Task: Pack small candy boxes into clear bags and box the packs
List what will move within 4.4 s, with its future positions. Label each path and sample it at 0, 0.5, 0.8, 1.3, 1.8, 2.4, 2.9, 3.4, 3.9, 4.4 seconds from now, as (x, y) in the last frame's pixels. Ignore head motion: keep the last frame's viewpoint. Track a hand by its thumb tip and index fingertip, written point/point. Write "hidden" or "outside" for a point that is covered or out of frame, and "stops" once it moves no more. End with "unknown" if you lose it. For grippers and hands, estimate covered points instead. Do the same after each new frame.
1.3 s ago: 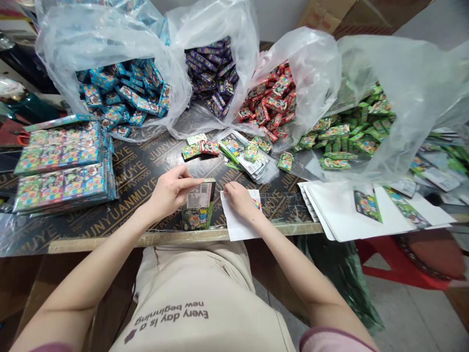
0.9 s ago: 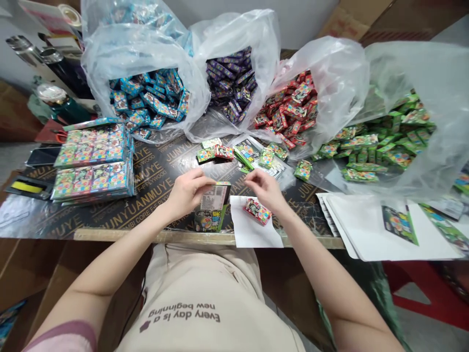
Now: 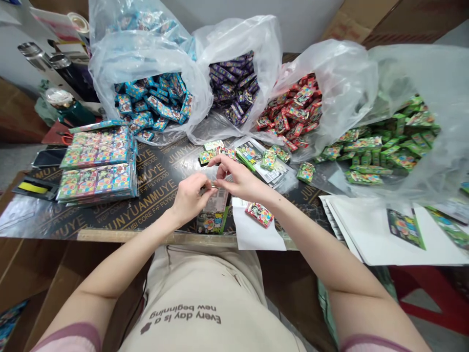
clear bag filled with candy boxes: (213, 208) (197, 202) (183, 193) (207, 204) (204, 205) (202, 208) (199, 209) (198, 206) (142, 222) (111, 214)
left hand: (217, 188)/(212, 190) (193, 201)/(201, 188) (196, 218)/(208, 204) (207, 183)/(210, 176) (204, 186)/(205, 180) (202, 188)/(203, 188) (199, 189)/(197, 190) (209, 203)/(201, 189) (145, 229)/(163, 214) (123, 223)/(98, 208)
right hand: (216, 181)/(210, 168) (243, 197)/(244, 197) (244, 200)/(245, 203) (242, 202)/(240, 205) (233, 187)/(238, 173) (213, 174)/(216, 173) (197, 185)/(205, 186) (200, 181)/(206, 171) (221, 180)/(220, 182) (212, 194)/(213, 195)

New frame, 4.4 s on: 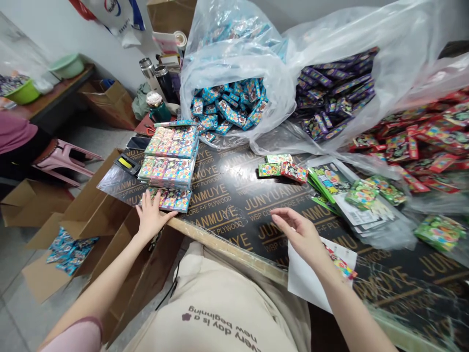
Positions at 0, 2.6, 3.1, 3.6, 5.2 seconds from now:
clear bag filled with candy boxes: (166, 170) (167, 171) (171, 177) (174, 178) (212, 212)
left hand: (173, 210)/(159, 191) (157, 181)/(143, 157) (159, 205)/(147, 178) (142, 179)/(146, 176) (148, 144)/(163, 150)
right hand: (271, 215)/(270, 215) (209, 141)/(209, 143) (189, 141)/(194, 137) (191, 154)/(194, 153) (226, 223)/(217, 194)

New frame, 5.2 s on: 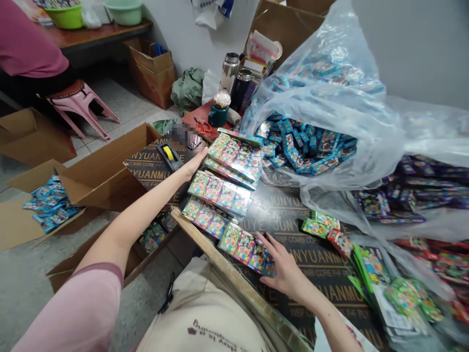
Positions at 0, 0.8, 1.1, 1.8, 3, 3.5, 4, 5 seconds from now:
clear bag filled with candy boxes: (248, 249) (211, 220) (207, 213) (206, 205) (213, 215) (215, 237) (225, 183) (272, 219)
clear bag with printed card: hidden hidden hidden hidden hidden hidden (464, 334) (410, 302)
left hand: (208, 147)/(214, 157) (195, 210)/(183, 187) unknown
right hand: (264, 272)/(261, 233) (225, 245)/(238, 225) (214, 231)/(226, 215) (217, 222)/(226, 208) (236, 268)/(234, 246) (206, 280)/(225, 239) (298, 270)/(309, 245) (427, 341)/(420, 323)

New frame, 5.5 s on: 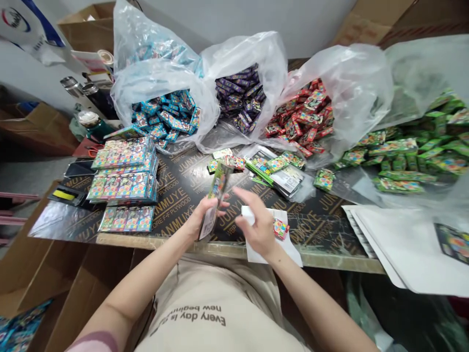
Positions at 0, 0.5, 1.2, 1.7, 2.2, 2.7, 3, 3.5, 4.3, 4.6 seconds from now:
clear bag with printed card: (214, 200) (218, 222) (219, 221) (225, 208) (222, 217) (222, 220) (224, 219) (214, 211) (197, 204) (198, 206)
left hand: (216, 199)/(227, 197) (223, 236)/(232, 211) (216, 207)/(202, 221) (220, 215)/(221, 204) (213, 195)/(218, 199) (221, 206)/(219, 202) (219, 206)/(219, 208) (202, 194)/(206, 193) (220, 225)/(220, 195) (217, 228)/(220, 196)
right hand: (228, 221)/(228, 193) (222, 226)/(228, 214) (223, 199)/(223, 198) (228, 204)/(229, 195) (235, 194)/(230, 192) (234, 202)/(230, 199) (233, 201)/(229, 200) (236, 193)/(236, 168) (190, 122)/(189, 122) (188, 145)/(182, 142)

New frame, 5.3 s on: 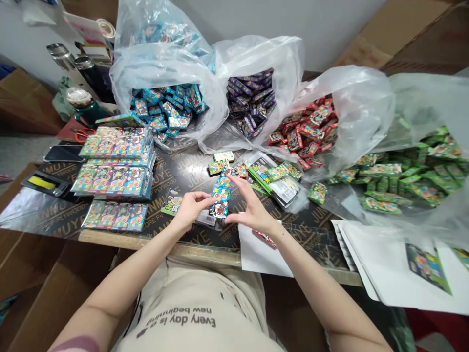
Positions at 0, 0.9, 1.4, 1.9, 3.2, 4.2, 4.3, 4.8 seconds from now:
blue candy box: (220, 200) (216, 215) (233, 210) (226, 209) hidden hidden hidden hidden
purple candy box: hidden hidden hidden hidden hidden (221, 205) (221, 211) (208, 212)
left hand: (221, 198)/(217, 202) (226, 208)/(215, 195) (202, 229)/(214, 197) (205, 222)/(210, 184) (210, 228)/(215, 198) (222, 203)/(217, 205) (221, 210)/(216, 209) (214, 218)/(213, 220)
right hand: (221, 216)/(224, 180) (215, 232)/(219, 199) (232, 221)/(237, 196) (225, 224)/(233, 191) unknown

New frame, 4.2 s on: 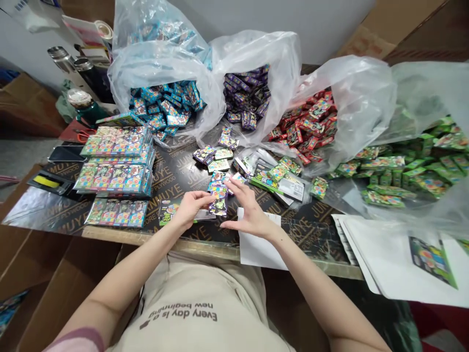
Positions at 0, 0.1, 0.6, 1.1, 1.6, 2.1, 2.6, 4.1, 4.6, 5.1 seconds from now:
clear bag with printed card: (187, 214) (187, 214) (187, 214) (190, 209) (197, 215) (189, 216) (187, 218) (187, 212) (189, 211) (187, 206)
purple candy box: (218, 200) (219, 206) (206, 207) (233, 206) (224, 217) hidden hidden hidden hidden hidden
red candy box: (239, 168) (239, 168) (239, 168) (239, 168) (239, 168) (239, 168) (231, 188) (220, 215) hidden hidden
green candy box: (218, 165) (218, 165) (218, 165) (218, 165) (218, 165) (218, 165) (218, 165) (218, 165) (218, 165) (225, 192)
left hand: (219, 198)/(215, 201) (218, 205)/(214, 204) (212, 213)/(212, 215) (207, 226)/(208, 194) (202, 229)/(209, 194) (206, 229)/(217, 217) (206, 229)/(214, 201) (203, 227)/(208, 188) (205, 224)/(208, 185) (205, 218)/(203, 179)
right hand: (221, 219)/(224, 184) (225, 221)/(224, 189) (226, 212)/(227, 193) (233, 214)/(239, 193) (222, 227)/(227, 191) (248, 181)/(248, 165) (237, 190)/(237, 183) (221, 226)/(211, 200) (216, 171)/(226, 159) (227, 202)/(225, 172)

